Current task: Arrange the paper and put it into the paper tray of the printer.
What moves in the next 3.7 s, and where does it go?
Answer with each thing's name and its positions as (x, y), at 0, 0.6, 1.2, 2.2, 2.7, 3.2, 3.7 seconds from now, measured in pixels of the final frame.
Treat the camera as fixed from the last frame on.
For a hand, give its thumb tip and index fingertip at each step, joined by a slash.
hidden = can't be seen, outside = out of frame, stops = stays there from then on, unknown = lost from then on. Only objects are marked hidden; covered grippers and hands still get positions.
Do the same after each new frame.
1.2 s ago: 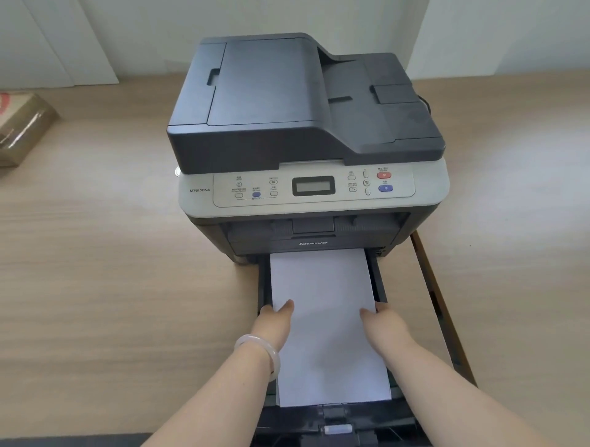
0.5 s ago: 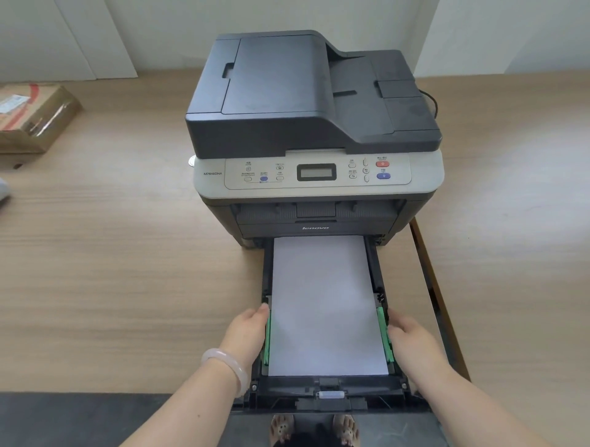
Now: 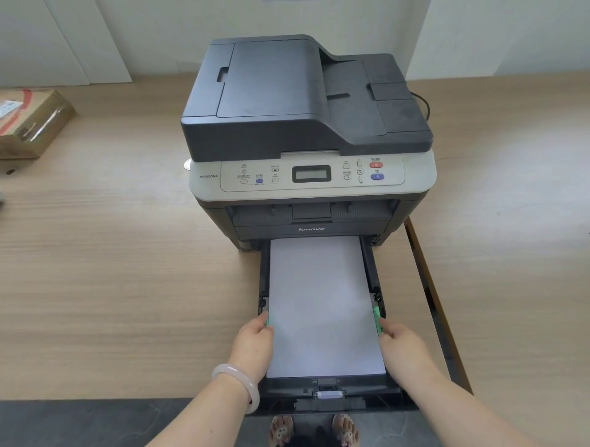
stack of white paper: (322, 304) (323, 303) (322, 304) (318, 282) (313, 254) hidden hidden
black printer paper tray: (327, 388) (327, 388) (327, 388) (323, 347) (317, 286) (315, 256) (313, 247)
left hand: (265, 332)/(265, 313) (280, 329)/(271, 304) (272, 331)/(272, 307) (250, 364)/(243, 304) (252, 291)/(207, 237) (253, 262)/(225, 231) (255, 245)/(223, 232)
right hand: (388, 334)/(382, 314) (381, 329)/(380, 313) (381, 332)/(379, 311) (394, 369)/(379, 323) (377, 298)/(405, 237) (372, 261)/(392, 222) (369, 244)/(393, 224)

